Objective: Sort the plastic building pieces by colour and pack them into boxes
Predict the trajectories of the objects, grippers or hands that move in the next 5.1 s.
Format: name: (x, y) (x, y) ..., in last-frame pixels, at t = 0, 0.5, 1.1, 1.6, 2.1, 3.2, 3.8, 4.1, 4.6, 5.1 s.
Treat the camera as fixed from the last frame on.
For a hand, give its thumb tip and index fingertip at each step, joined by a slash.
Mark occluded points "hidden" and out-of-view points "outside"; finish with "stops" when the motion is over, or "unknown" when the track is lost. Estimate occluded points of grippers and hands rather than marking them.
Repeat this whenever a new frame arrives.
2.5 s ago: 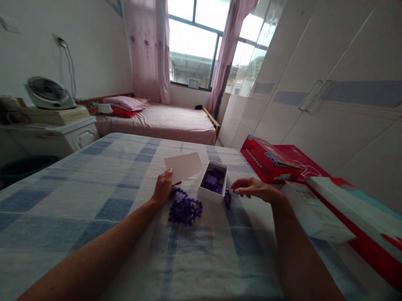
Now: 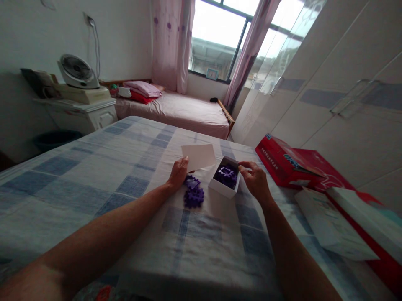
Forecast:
small white box: (225, 178) (225, 178) (225, 178) (225, 178) (225, 178) (225, 178) (225, 178) (239, 192) (242, 195) (263, 200)
white box lid with charger picture and red label: (199, 156) (197, 157) (197, 157) (199, 156) (199, 156) (239, 171) (238, 179) (236, 181) (240, 175) (262, 183)
bunch of purple building pieces: (193, 192) (193, 192) (192, 188) (230, 162) (228, 171) (228, 171) hidden hidden hidden hidden
left hand: (189, 157)/(194, 160) (189, 156)/(194, 161) (189, 156)/(193, 160) (190, 157)/(194, 159) (190, 157)/(195, 159) (210, 185)/(226, 173) (213, 188)/(222, 176) (214, 183)/(219, 175) (220, 191)/(226, 179) (209, 176)/(210, 170)
right hand: (239, 167)/(236, 165) (204, 190)/(200, 180) (194, 194)/(190, 185) (229, 167)/(230, 157) (223, 185)/(225, 181) (259, 169)/(250, 162) (244, 178)/(243, 172) (244, 177)/(242, 171) (225, 178)/(241, 171) (244, 192)/(261, 176)

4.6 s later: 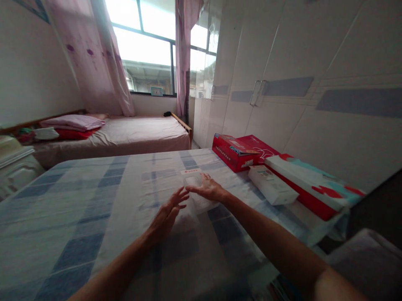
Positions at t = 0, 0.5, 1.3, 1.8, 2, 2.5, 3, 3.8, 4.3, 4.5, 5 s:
small white box: (200, 199) (219, 194) (249, 184) (262, 190) (262, 190) (257, 190) stops
white box lid with charger picture and red label: (195, 181) (217, 179) (248, 177) (261, 183) stops
left hand: (183, 204)/(187, 189) (170, 194)/(172, 187) (172, 193)/(173, 189) (172, 193)/(174, 190) (172, 193)/(174, 190) (173, 193)/(175, 190) (174, 195)/(177, 192) (173, 198)/(180, 197) stops
right hand: (187, 188)/(202, 174) (209, 192)/(219, 172) (231, 182)/(230, 170) (242, 182)/(234, 170) (241, 182)/(233, 170) (218, 179)/(216, 167) (184, 191)/(180, 193) stops

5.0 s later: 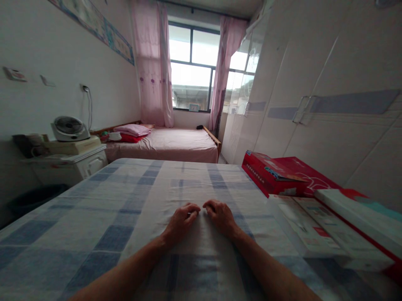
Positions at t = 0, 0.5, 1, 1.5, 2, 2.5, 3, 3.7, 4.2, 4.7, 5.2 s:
right hand: (208, 207)/(203, 207) (208, 206)/(202, 207) (208, 207)/(203, 207) (208, 207)/(203, 207) (208, 207)/(203, 207) (208, 207)/(203, 207) (208, 207)/(203, 208) (208, 207)/(203, 208) (209, 207)/(203, 208) (208, 207)/(203, 208) (225, 203)/(219, 196)

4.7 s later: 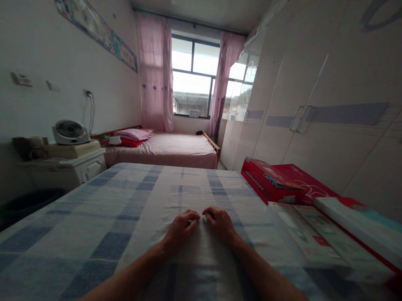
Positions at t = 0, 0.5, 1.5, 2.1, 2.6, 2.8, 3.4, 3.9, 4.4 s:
small white box: (303, 239) (303, 239) (303, 239) (299, 239) (293, 232) (291, 232) (287, 231) (215, 221) (183, 205)
white box lid with charger picture and red label: (306, 232) (306, 232) (306, 232) (302, 231) (294, 225) (293, 225) (289, 226) (221, 213) (201, 188)
left hand: (195, 222)/(202, 221) (198, 220)/(201, 221) (198, 221)/(201, 222) (197, 221)/(201, 222) (197, 221)/(201, 222) (197, 221)/(201, 222) (196, 223)/(202, 222) (196, 209)/(207, 214) (167, 192)/(189, 191)
right hand: (208, 214)/(202, 215) (225, 210)/(219, 203) (306, 256)/(331, 245) (302, 258)/(340, 252) (296, 250)/(326, 249) (292, 247)/(324, 242) (289, 246)/(310, 231) (225, 229)/(242, 209) (207, 205)/(204, 207)

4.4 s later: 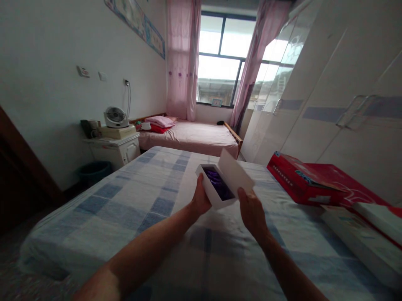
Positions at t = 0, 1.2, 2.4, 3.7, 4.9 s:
small white box: (215, 186) hidden (203, 198) (209, 171) (173, 160)
white box lid with charger picture and red label: (236, 173) (239, 184) (210, 190) (211, 162) (175, 154)
bunch of purple building pieces: (217, 183) (156, 191) stops
right hand: (240, 188)/(234, 191) (242, 191)/(238, 200) (230, 213)/(216, 191) (214, 168)/(210, 169) (362, 251)/(387, 238)

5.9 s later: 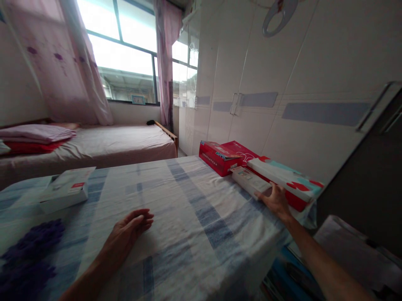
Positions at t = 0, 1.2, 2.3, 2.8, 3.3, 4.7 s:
long white box: (251, 186) (152, 216) outside outside outside (115, 221)
long white box lid with product picture: (253, 180) (151, 204) (159, 185) (152, 192) (149, 195) (123, 195)
left hand: (147, 217)/(148, 212) (131, 206)/(151, 200) outside outside outside (95, 205)/(120, 199)
right hand: (256, 191)/(270, 181) (166, 219)/(176, 197) (168, 190)/(165, 195) (163, 195)/(161, 206) (160, 198)/(160, 211) (159, 214)/(143, 195)

